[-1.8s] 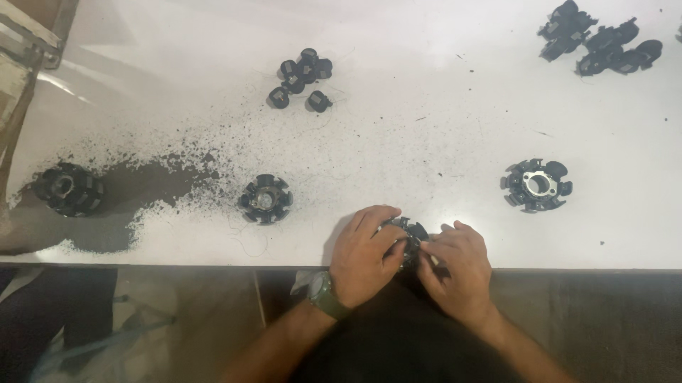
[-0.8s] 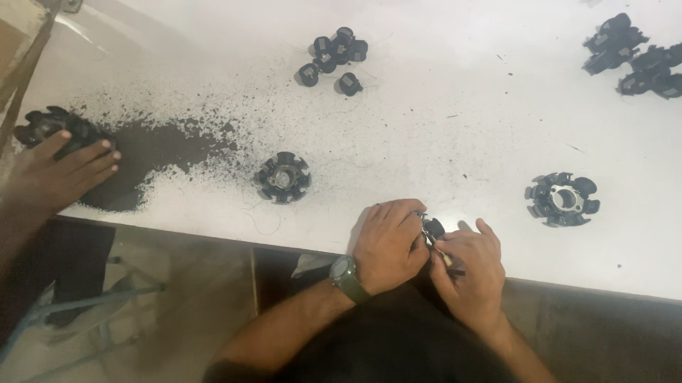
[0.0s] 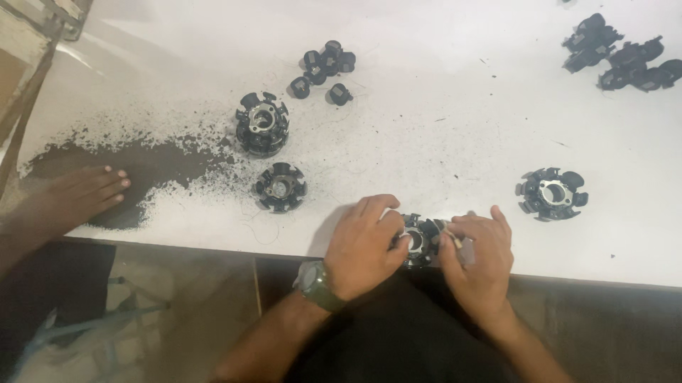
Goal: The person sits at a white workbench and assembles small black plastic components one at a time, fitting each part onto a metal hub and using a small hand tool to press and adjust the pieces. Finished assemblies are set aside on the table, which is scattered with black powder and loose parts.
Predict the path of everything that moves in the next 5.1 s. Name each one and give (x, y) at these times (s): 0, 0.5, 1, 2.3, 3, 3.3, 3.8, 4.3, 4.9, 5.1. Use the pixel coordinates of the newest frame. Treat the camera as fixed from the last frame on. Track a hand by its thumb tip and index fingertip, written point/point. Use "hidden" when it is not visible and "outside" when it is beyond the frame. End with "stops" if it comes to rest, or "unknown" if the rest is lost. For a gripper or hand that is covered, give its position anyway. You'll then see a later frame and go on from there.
black stator with metal hub: (416, 240) (418, 241) (417, 241) (424, 246) (422, 244) (422, 245) (418, 243) (483, 216) (513, 200) (515, 203)
black stator with metal hub: (279, 187) (279, 187) (279, 187) (279, 187) (279, 187) (279, 187) (279, 187) (279, 187) (367, 225) (388, 237)
small blade with yellowish taped grip: (453, 238) (441, 241) (441, 239) (441, 249) (435, 255) (439, 259) (433, 253) (506, 217) (535, 199) (507, 222)
left hand: (403, 237)/(394, 228) (410, 233)/(403, 221) (404, 231)/(404, 221) (418, 236)/(417, 229) (403, 241)/(404, 232) (401, 244)/(402, 234) (402, 242)/(401, 235) (251, 194)/(238, 187) (379, 255)/(360, 189) (395, 267)/(385, 212)
right hand: (446, 236)/(454, 228) (432, 239)/(440, 227) (432, 238)/(441, 228) (431, 246)/(439, 234) (423, 251)/(431, 241) (427, 253)/(433, 244) (424, 249)/(427, 239) (495, 218)/(504, 212) (528, 205)/(538, 202) (509, 220)/(515, 216)

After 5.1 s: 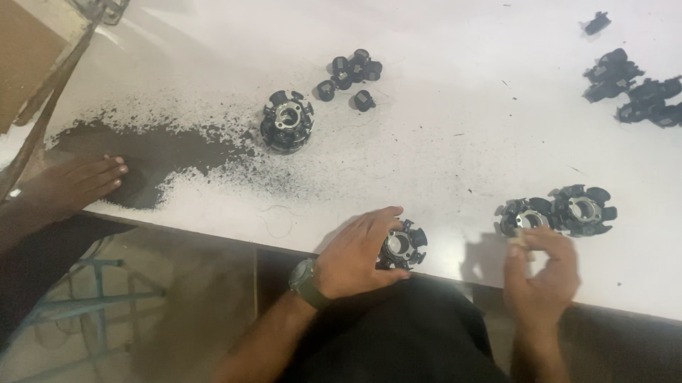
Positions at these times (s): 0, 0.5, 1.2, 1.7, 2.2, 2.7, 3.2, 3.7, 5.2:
small blade with yellowish taped grip: (518, 242) (434, 244) (436, 253) (432, 261) (427, 259) (428, 258) (428, 262) (451, 250) (425, 250)
left hand: (404, 275)/(399, 220) (408, 245)/(397, 240) (400, 264)/(401, 246) (407, 248)/(403, 240) (404, 253)/(405, 244) (408, 245)/(400, 242) (405, 245)/(399, 243) (387, 226)/(379, 214) (399, 237)/(397, 231)
right hand: (520, 240)/(527, 236) (426, 245)/(433, 233) (430, 253)/(440, 241) (426, 261)/(433, 250) (423, 260)/(427, 246) (424, 258)/(430, 247) (422, 259)/(425, 248) (445, 249)/(454, 241) (423, 248)/(431, 239)

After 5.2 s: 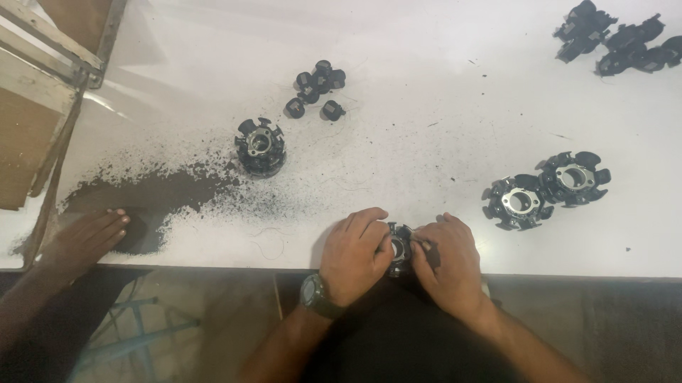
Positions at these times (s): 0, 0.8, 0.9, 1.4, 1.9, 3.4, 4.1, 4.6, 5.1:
black stator with metal hub: (517, 202) (517, 202) (517, 202) (517, 202) (517, 202) (518, 206) (625, 174) outside outside
black stator with metal hub: (394, 249) (378, 249) (375, 248) (359, 249) (309, 260) (526, 194) (667, 164) outside outside
black stator with metal hub: (572, 178) (572, 178) (572, 178) (572, 178) (572, 178) (572, 178) (590, 181) outside outside
small blade with yellowish taped grip: (422, 244) (417, 258) (418, 258) (417, 254) (417, 256) (417, 181) stops
left hand: (388, 237)/(384, 232) (387, 247)/(386, 236) (387, 246)/(386, 237) (384, 249)/(382, 244) (385, 250)/(382, 249) (320, 230)/(317, 226) (273, 231)/(267, 225) (277, 216)/(271, 210) (277, 213)/(270, 206)
right hand: (415, 244)/(419, 233) (412, 260)/(414, 250) (411, 259)/(413, 248) (413, 257)/(415, 248) (411, 257)/(411, 249) (493, 221)/(525, 203) (543, 197)/(576, 168) (631, 243)/outside outside

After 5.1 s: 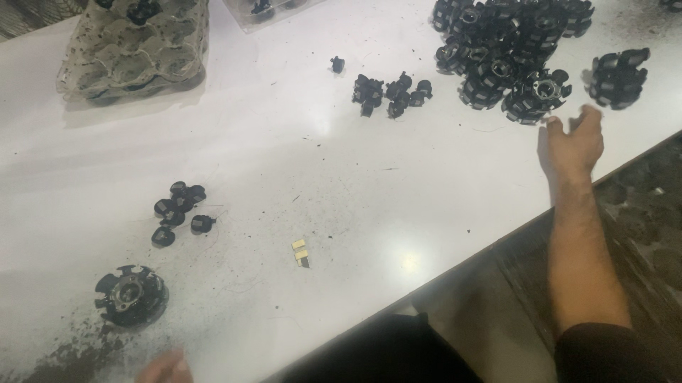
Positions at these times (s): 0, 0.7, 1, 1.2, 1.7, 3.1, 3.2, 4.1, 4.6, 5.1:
black stator with metal hub: (129, 293) (129, 293) (129, 293) (129, 293) (129, 293) (232, 328) (282, 318) (308, 302) (303, 304) (317, 303)
black stator with metal hub: (133, 298) (133, 298) (133, 298) (133, 298) (133, 298) (133, 298) (133, 298) (219, 341) (228, 349) (228, 349)
small blade with yellowish taped grip: (300, 252) (300, 252) (300, 252) (300, 252) (328, 251) (344, 248) (343, 246) (326, 287) (354, 257) (335, 285)
left hand: (186, 344)/(176, 340) outside outside (224, 326)/(214, 309) outside/(240, 369) (271, 343)/(221, 286) (313, 335)/(275, 274) (255, 343)/(211, 301) (301, 324)/(298, 305) (327, 311)/(312, 294)
right hand: (559, 116)/(600, 104) (550, 134)/(557, 131) (474, 183)/(480, 173) (353, 248)/(345, 235) (339, 254)/(325, 241) (349, 253)/(350, 236) (350, 252)/(352, 234) (325, 293)/(327, 276) (355, 262)/(358, 253) (344, 289)/(344, 277)

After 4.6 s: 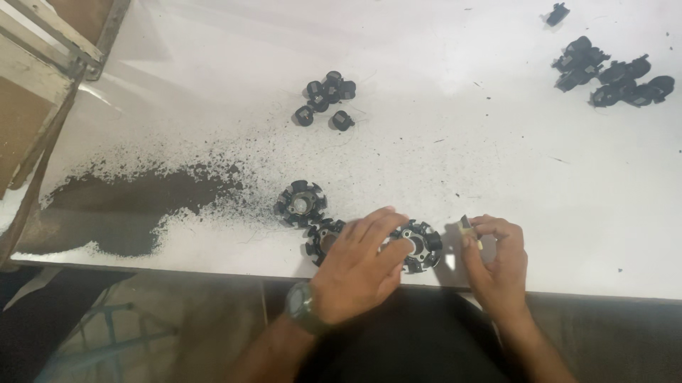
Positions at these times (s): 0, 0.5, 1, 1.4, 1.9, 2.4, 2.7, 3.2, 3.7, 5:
small blade with yellowish taped grip: (469, 231) (439, 246) (450, 253) (445, 270) stops
left hand: (398, 261)/(406, 244) (422, 264)/(416, 241) (418, 259)/(414, 249) (417, 256)/(414, 248) (416, 257)/(416, 247) (419, 264)/(415, 258) (417, 253)/(414, 246) (413, 254)/(411, 246) (417, 257)/(414, 249) (419, 263)/(416, 257)
right hand: (466, 236)/(476, 229) (444, 254)/(453, 244) (446, 258)/(452, 246) (439, 270)/(446, 259) (435, 269)/(441, 257) stops

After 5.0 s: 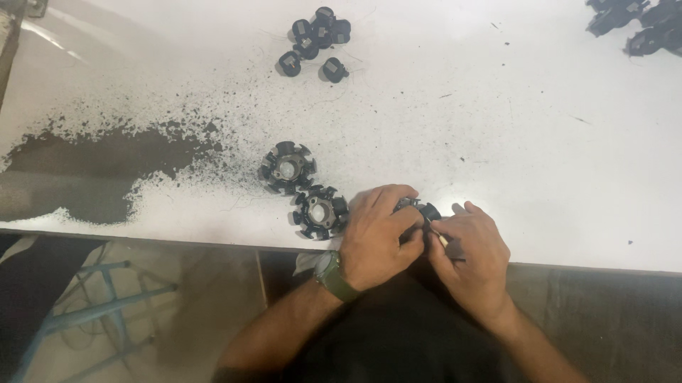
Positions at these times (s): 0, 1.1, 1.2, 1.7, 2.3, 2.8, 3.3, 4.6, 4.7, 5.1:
black stator with metal hub: (415, 227) (415, 223) (415, 224) (411, 227) (411, 229) (415, 233) (418, 235) (412, 230) (413, 229) (452, 215)
small blade with yellowish taped grip: (440, 237) (436, 235) (438, 234) (446, 225) (446, 227) (449, 232) (445, 242) (427, 234) (427, 234) (472, 217)
left hand: (417, 231)/(413, 226) (411, 221)/(409, 214) (412, 221)/(408, 217) (407, 216)/(408, 193) (403, 215)/(403, 208) (411, 222)/(413, 214) (405, 220)/(406, 207) (399, 228)/(400, 216) (398, 227)/(400, 215) (310, 218)/(308, 214)
right hand: (434, 233)/(440, 224) (434, 234)/(436, 223) (434, 234)/(437, 224) (437, 221)/(446, 214) (434, 222)/(441, 215) (438, 229)/(446, 221) (433, 239)/(440, 231) (420, 238)/(427, 231) (420, 238)/(426, 228) (464, 219)/(472, 209)

